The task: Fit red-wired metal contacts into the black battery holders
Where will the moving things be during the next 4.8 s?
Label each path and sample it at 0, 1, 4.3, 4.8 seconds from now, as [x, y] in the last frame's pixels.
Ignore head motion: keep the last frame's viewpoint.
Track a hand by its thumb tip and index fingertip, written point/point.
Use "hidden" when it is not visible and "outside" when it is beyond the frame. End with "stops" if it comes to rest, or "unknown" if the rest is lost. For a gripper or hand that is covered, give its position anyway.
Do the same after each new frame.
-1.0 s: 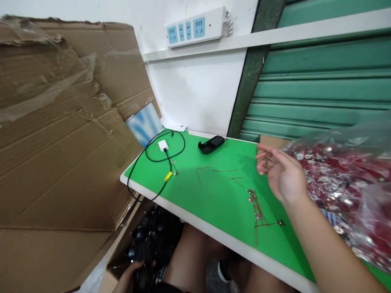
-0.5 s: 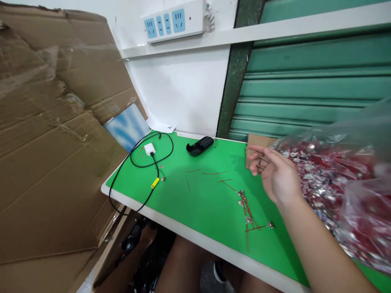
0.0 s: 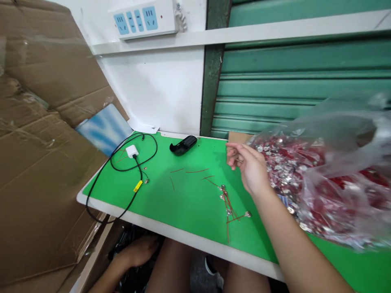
bunch of black battery holders: hidden hidden [304, 269] [225, 161]
left hand: [162, 252]/[165, 258] [223, 164]/[224, 166] [200, 146]/[209, 153] [210, 149]/[211, 138]

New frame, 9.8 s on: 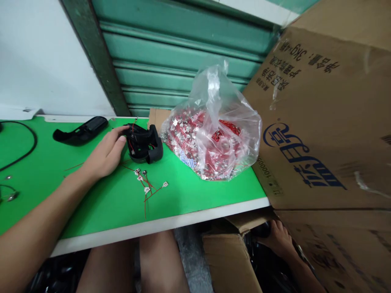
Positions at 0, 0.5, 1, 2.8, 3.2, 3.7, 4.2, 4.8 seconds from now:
bunch of black battery holders: [143, 143] [143, 143] [143, 143] [143, 143] [143, 143] [121, 144] [90, 150] [27, 136]
stack of black battery holders: hidden hidden [269, 230] hidden [162, 107] [147, 121] [134, 105] [134, 105]
black battery holder with red wire: hidden hidden hidden hidden hidden hidden [126, 140] [98, 117]
left hand: [124, 136]/[129, 127] [125, 136]/[129, 127] [125, 136]/[129, 127] [124, 137]/[130, 128] [130, 146]/[130, 127] [120, 143]/[125, 124] [110, 141]/[125, 127] [70, 109]/[105, 116]
right hand: [258, 234]/[263, 220] [256, 234]/[261, 224] [261, 232]/[266, 225] [172, 264]/[184, 213] [168, 137]/[179, 111] [156, 143]/[159, 123] [114, 142]/[115, 132] [86, 106]/[102, 117]

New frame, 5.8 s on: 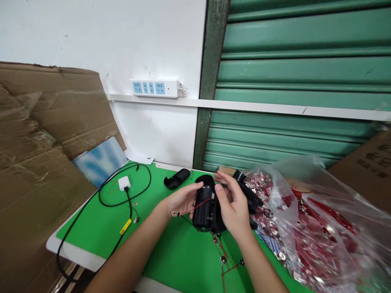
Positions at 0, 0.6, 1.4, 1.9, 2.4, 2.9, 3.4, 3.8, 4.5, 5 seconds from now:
black battery holder with red wire: [204, 203] [206, 183] [203, 194] [207, 205] [204, 192] stops
left hand: [204, 181]/[214, 189] [184, 164]/[201, 175] [207, 189]/[209, 184] [215, 204]/[221, 190] [204, 190]/[209, 178] [202, 190]/[210, 179] [202, 190]/[209, 181] [202, 192]/[213, 179] stops
right hand: [218, 183]/[215, 173] [219, 181]/[221, 176] [225, 190]/[214, 184] [213, 185]/[217, 185] [214, 186]/[211, 186] [209, 189]/[205, 188] [208, 191]/[199, 188] [208, 193]/[205, 177] [209, 193]/[206, 179] [210, 193]/[208, 179]

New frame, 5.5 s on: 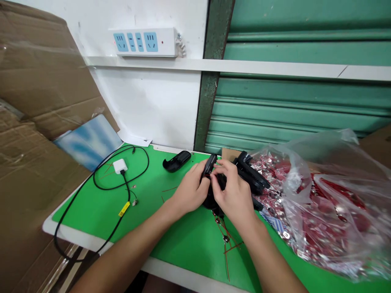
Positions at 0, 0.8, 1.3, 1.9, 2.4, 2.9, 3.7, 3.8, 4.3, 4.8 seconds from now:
right hand: [215, 174]/[215, 160] [215, 175]/[212, 164] [214, 176]/[211, 167] [232, 165]/[237, 157] [224, 172]/[227, 148] [213, 184]/[210, 155] [210, 181]/[211, 152] [211, 180]/[212, 152] [211, 179]/[214, 152] [209, 177]/[214, 153]

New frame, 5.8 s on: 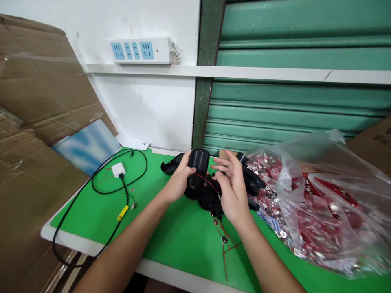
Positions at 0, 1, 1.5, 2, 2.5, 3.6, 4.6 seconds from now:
black battery holder with red wire: [197, 173] [189, 162] [188, 165] [191, 169] [193, 173] [198, 178] [198, 181]
metal contact with red wire: hidden hidden hidden [234, 227] [232, 160] [222, 166] [205, 178]
left hand: [198, 169]/[200, 152] [189, 161]/[186, 144] [191, 158]/[190, 151] [190, 153]/[195, 152] [190, 156]/[205, 159] [201, 163]/[210, 172] [201, 168]/[202, 176]
right hand: [218, 170]/[224, 150] [245, 180]/[245, 168] [235, 247]/[233, 247] [242, 227]/[237, 227] [226, 156]/[225, 159] [219, 166]/[216, 169] [206, 177]/[200, 178]

